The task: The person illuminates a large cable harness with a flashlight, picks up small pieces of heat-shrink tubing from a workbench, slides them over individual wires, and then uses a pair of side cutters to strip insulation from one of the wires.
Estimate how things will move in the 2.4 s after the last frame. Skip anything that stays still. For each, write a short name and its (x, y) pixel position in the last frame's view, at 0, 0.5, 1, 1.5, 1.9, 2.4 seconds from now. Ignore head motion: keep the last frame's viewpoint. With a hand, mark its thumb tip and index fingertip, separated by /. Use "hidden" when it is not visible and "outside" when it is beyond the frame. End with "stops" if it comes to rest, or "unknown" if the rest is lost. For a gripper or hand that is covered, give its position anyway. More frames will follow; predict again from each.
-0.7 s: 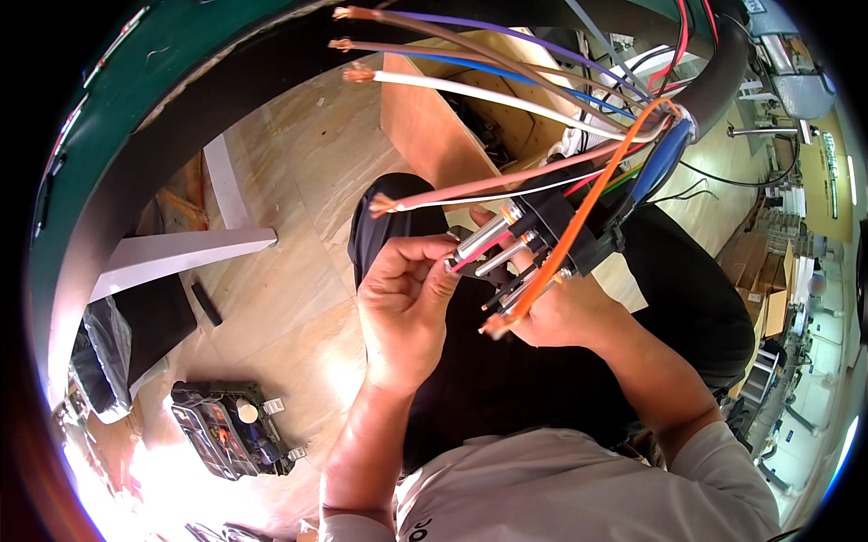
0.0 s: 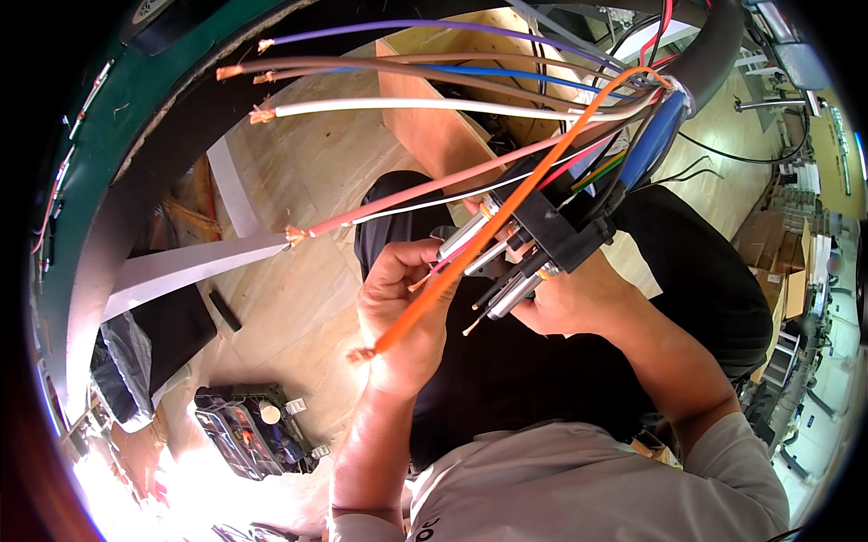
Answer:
side cutters: (486, 267) (488, 265) (504, 259) (506, 258) (509, 257) (516, 259)
cable harness with black connector: (553, 228) (555, 222) (564, 207) (569, 203) (571, 204) (580, 193)
left hand: (456, 268)/(445, 254) (451, 271)/(445, 255) (461, 270)/(454, 258) (464, 268)/(457, 259) (467, 273)/(454, 263) (473, 269)/(464, 253)
right hand: (508, 292)/(498, 249) (518, 290)/(500, 244) (529, 290)/(489, 217) (537, 286)/(491, 216) (542, 294)/(487, 229) (528, 298)/(495, 245)

